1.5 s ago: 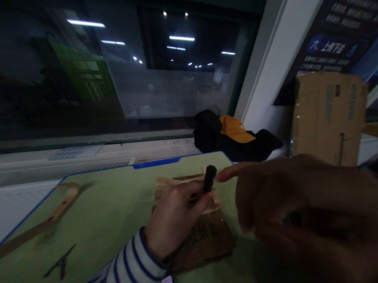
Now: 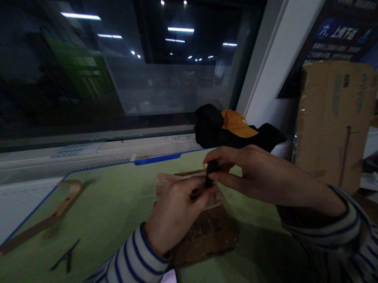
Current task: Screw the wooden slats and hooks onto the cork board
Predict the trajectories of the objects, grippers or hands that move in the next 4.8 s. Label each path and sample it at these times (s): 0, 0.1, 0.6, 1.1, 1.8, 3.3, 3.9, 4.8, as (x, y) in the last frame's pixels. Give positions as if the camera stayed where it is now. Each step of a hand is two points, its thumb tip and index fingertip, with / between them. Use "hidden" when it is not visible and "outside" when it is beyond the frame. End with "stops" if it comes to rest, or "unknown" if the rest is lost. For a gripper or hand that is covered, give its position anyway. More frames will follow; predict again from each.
left hand: (211, 189)/(213, 193) (212, 189)/(214, 193) (211, 190)/(215, 193) (210, 190)/(214, 186) (211, 190)/(215, 189) (210, 189)/(212, 188) (210, 190)/(210, 184) (208, 190)/(212, 188)
right hand: (214, 174)/(203, 163) (215, 175)/(203, 164) (214, 176)/(203, 166) (211, 179)/(203, 166) (212, 181)/(200, 176) (209, 181)/(201, 170) (209, 180)/(202, 168) (210, 177)/(199, 169)

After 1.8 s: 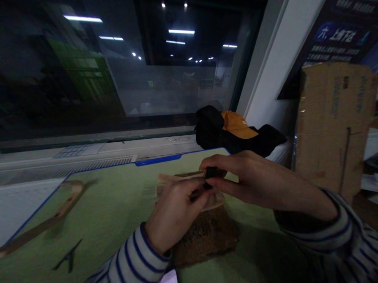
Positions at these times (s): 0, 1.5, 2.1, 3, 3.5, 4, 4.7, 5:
right hand: (212, 182)/(200, 177) (209, 182)/(201, 171) (209, 181)/(202, 169) (210, 178)/(199, 170) (211, 178)/(201, 168) (208, 179)/(201, 170) (209, 183)/(201, 169) (209, 183)/(204, 169)

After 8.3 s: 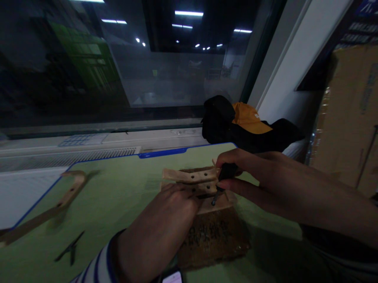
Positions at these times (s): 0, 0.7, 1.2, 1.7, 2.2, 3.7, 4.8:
left hand: (206, 207)/(225, 212) (221, 193)/(221, 186) (219, 190)/(219, 188) (218, 191)/(221, 188) stops
right hand: (226, 186)/(213, 169) (221, 185)/(217, 170) (220, 184)/(208, 165) (220, 184)/(212, 167) (221, 183)/(207, 161) (219, 184)/(207, 165) (219, 182)/(210, 166)

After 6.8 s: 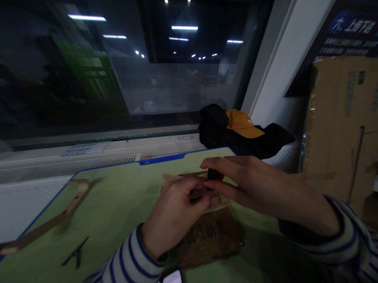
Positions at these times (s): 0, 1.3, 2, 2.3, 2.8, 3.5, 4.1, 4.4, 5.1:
left hand: (208, 192)/(214, 190) (210, 192)/(213, 191) (210, 192)/(214, 194) (209, 193)/(213, 189) (210, 190)/(212, 193) (209, 191)/(212, 190) (207, 198)/(213, 194) (203, 210)/(211, 203) (197, 207)/(210, 205)

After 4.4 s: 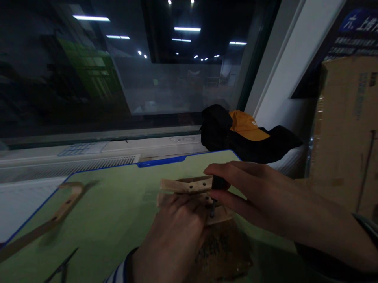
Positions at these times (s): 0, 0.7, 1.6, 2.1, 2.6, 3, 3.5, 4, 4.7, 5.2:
left hand: (205, 221)/(214, 214) (198, 217)/(212, 215) (208, 216)/(215, 213) (213, 203)/(221, 203) (211, 201)/(220, 201) (212, 202)/(217, 199) (213, 201)/(220, 199) (212, 202)/(218, 201) (214, 203)/(220, 203) (213, 201)/(216, 200)
right hand: (217, 194)/(208, 178) (215, 192)/(208, 180) (218, 194)/(208, 179) (214, 195)/(208, 177) (214, 195)/(208, 177) (214, 194)/(207, 174) (213, 194)/(204, 178) (213, 195)/(207, 184) (215, 196)/(208, 186) (214, 192)/(206, 178)

